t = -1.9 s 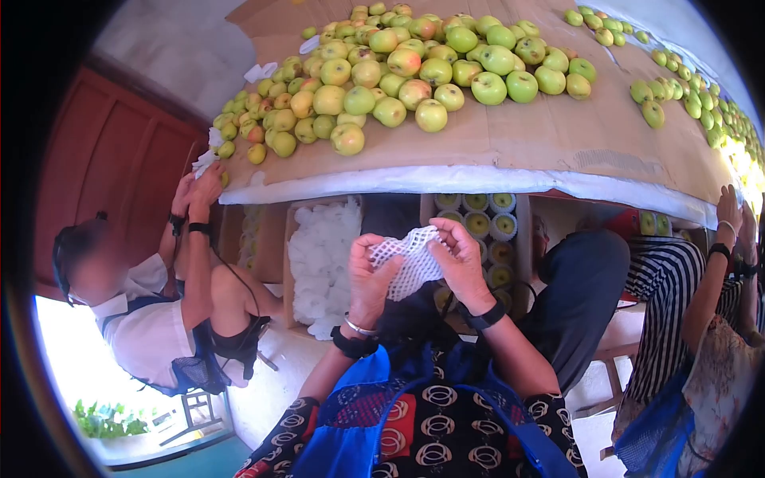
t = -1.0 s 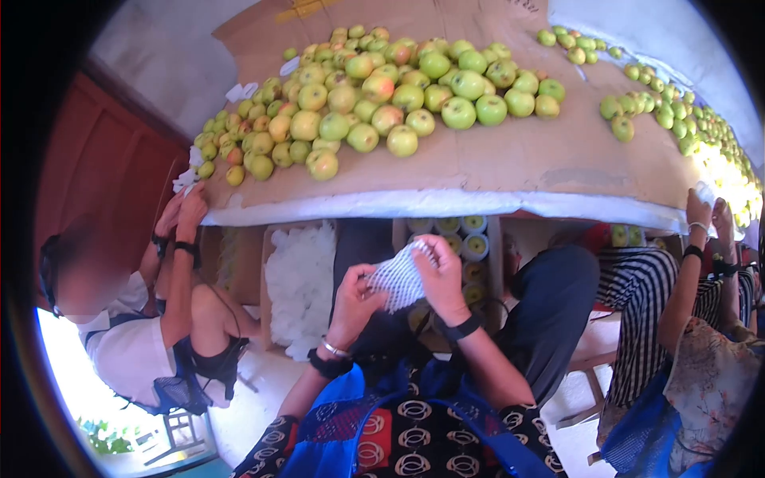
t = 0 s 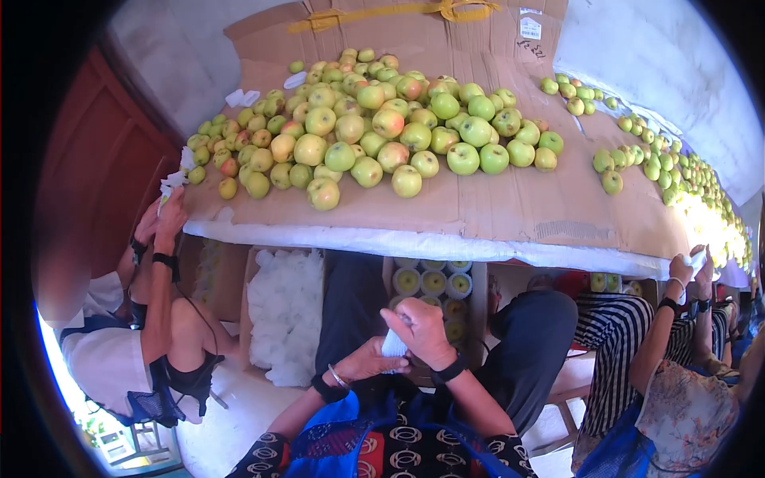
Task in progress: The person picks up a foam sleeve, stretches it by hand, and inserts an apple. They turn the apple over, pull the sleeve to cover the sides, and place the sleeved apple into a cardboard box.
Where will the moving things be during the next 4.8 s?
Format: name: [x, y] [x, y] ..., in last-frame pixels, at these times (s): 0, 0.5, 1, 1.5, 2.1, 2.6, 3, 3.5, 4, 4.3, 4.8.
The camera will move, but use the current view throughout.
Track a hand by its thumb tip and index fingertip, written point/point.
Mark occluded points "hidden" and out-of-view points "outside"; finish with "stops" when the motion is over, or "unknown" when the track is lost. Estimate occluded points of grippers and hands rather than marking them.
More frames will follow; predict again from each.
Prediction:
white foam net sleeve: [394, 341] [377, 300] [368, 293] [367, 289] [397, 301] [417, 311] [397, 311] [399, 284] [390, 304] [387, 298] [398, 290]
green apple: [475, 130] [475, 130] [474, 130] [476, 122] [496, 254] [492, 272] [446, 298] [419, 302] [413, 305] [405, 306] [422, 293]
left hand: [405, 364]/[410, 355] [378, 322]/[386, 323] [365, 305]/[360, 300] [364, 303]/[358, 300] [380, 311]/[396, 304] [394, 309]/[399, 301] [384, 308]/[387, 301] [390, 306]/[391, 294] [390, 308]/[391, 299] [386, 306]/[387, 302] [392, 313]/[392, 309]
right hand: [385, 314]/[400, 318] [366, 268]/[384, 267] [479, 117]/[499, 121] [482, 115]/[480, 114] [532, 261]/[495, 237] [518, 288]/[493, 256] [473, 295]/[436, 282] [427, 305]/[416, 288] [423, 305]/[406, 294] [401, 321]/[409, 292] [405, 317]/[432, 278]

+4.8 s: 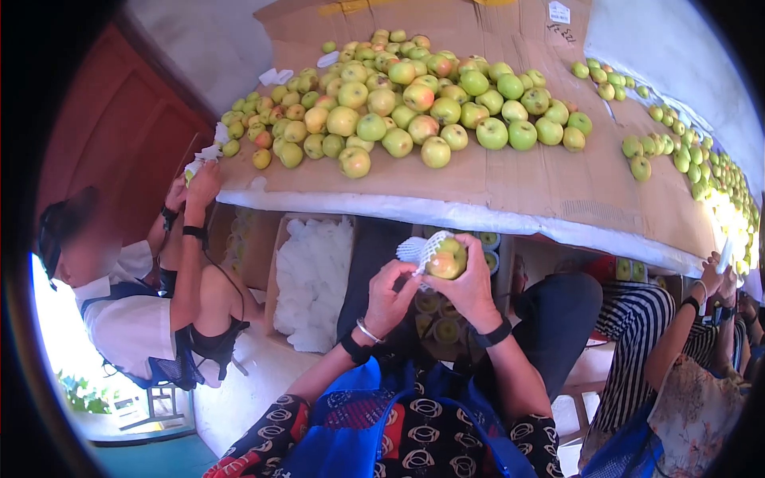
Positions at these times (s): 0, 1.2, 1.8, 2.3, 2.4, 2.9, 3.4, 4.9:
white foam net sleeve: [421, 252] [422, 248] [424, 243] [433, 243] [430, 245] [437, 255] [426, 272] [418, 279]
green apple: [445, 258] [418, 268] [423, 259] [437, 251] [436, 252] [438, 258] [426, 269] [418, 279]
left hand: [414, 275]/[414, 272] [419, 276]/[403, 249] [421, 269]/[405, 243] [416, 271]/[417, 264] [422, 278]/[420, 271] [427, 293]/[425, 279] [404, 241]/[423, 235] [395, 250]/[420, 249]
right hand: [426, 280]/[455, 242] [438, 267]/[439, 261] [420, 280]/[446, 244] [424, 273]/[454, 235] [424, 275]/[452, 236] [426, 274]/[451, 239] [414, 284]/[433, 246] [420, 288]/[433, 265]

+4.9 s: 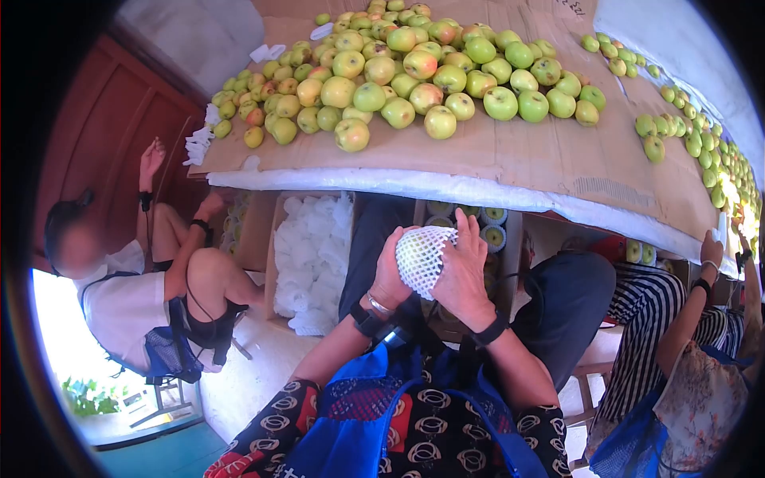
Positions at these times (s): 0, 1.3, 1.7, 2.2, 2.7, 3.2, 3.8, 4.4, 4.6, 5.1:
white foam net sleeve: [423, 259] [420, 287] [409, 268] [404, 255] [401, 254] [402, 253] [401, 247] [420, 248] [421, 248] [410, 251]
green apple: [423, 259] [422, 278] [412, 265] [404, 249] [401, 251] [405, 249] [405, 241] [425, 243] [424, 243] [410, 248]
left hand: [398, 229]/[425, 227] [424, 257]/[429, 262] [397, 235]/[425, 230] [376, 231]/[409, 229] [376, 234]/[403, 231] [379, 237]/[396, 237] [375, 228]/[398, 216] [388, 230]/[421, 217] [388, 225]/[422, 220] [382, 230]/[414, 223]
right hand: [426, 270]/[439, 244] [424, 284]/[430, 253] [436, 258]/[435, 241] [437, 264]/[437, 250] [426, 267]/[431, 252] [418, 271]/[423, 262] [415, 277]/[446, 222] [409, 274]/[442, 225] [413, 274]/[441, 221] [399, 293]/[446, 214]

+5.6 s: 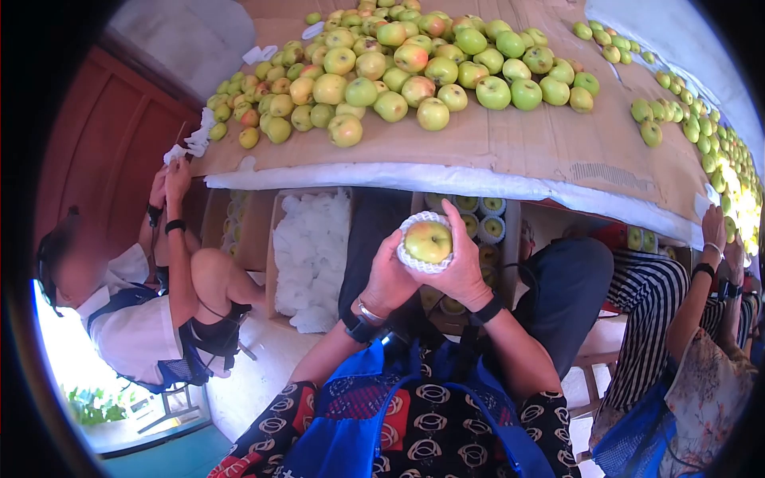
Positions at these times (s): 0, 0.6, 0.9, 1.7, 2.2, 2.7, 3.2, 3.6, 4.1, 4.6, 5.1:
white foam net sleeve: [426, 244] [414, 268] [400, 252] [388, 258] [422, 261] [431, 256] [435, 266] [487, 266] [488, 255] stops
green apple: [427, 241] [414, 264] [400, 251] [387, 257] [422, 259] [431, 254] [435, 264] [487, 264] [488, 254] stops
left hand: [391, 226]/[427, 219] [408, 228]/[435, 227] [377, 223]/[403, 219] [373, 234]/[394, 237] [405, 237]/[425, 240] [418, 234]/[437, 236] [427, 238]/[447, 247] [426, 238]/[438, 241] [436, 249]/[444, 248] [440, 249]/[447, 249] [442, 251]/[449, 250]
right hand: [410, 267]/[447, 205] [408, 286]/[415, 237] [405, 275]/[428, 210] [404, 263]/[400, 260] [428, 258]/[427, 257] [445, 253]/[442, 253] [444, 264]/[439, 261] [490, 260]/[485, 268] [489, 253]/[494, 259] [493, 249]/[490, 255] [491, 255]/[496, 260]

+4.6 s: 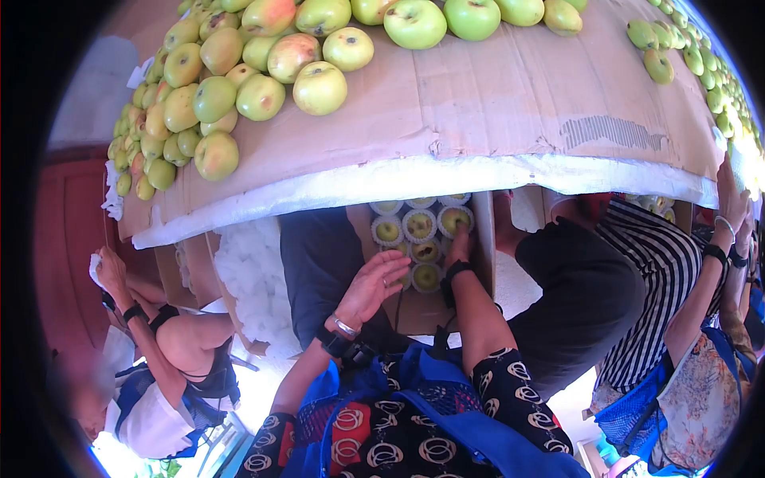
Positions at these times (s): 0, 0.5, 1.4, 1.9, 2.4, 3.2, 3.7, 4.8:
white foam net sleeve: hidden hidden hidden hidden [259, 322] [294, 369] [341, 340] [351, 335]
left hand: [390, 263]/[400, 254] [394, 263]/[403, 255] [289, 309]/[281, 294] [300, 343]/[296, 332] [289, 333]/[286, 333] [258, 370]/[239, 365] [328, 345]/[304, 309] [320, 330]/[318, 300]
right hand: [461, 219]/[458, 221] [459, 221]/[467, 222] [393, 285]/[399, 283] [381, 303]/[385, 302] [384, 293]/[383, 288] [331, 346]/[322, 321] [355, 324]/[353, 313] [371, 295]/[363, 307]

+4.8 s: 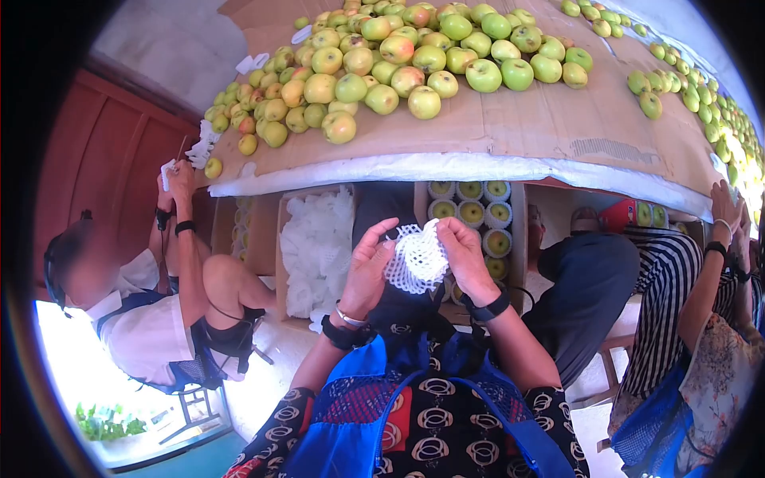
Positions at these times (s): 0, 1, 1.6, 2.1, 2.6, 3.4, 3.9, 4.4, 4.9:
white foam net sleeve: [416, 257] [412, 252] [404, 249] [386, 243] [389, 245] [418, 274] [423, 269] [394, 223] [394, 223]
left hand: [394, 245]/[399, 224] [419, 272]/[395, 216] [409, 262]/[405, 237] [390, 248]/[383, 227] [395, 251]/[388, 227] [434, 294]/[431, 273] [441, 284]/[446, 287] [411, 248]/[417, 254] [400, 244]/[410, 242]
right hand: [440, 224]/[430, 236] [438, 229]/[433, 223] [418, 251]/[416, 246] [417, 251]/[413, 254] [428, 243]/[427, 227] [403, 259]/[416, 244] [414, 233]/[417, 228] [374, 193]/[378, 187] [379, 41]/[409, 39]

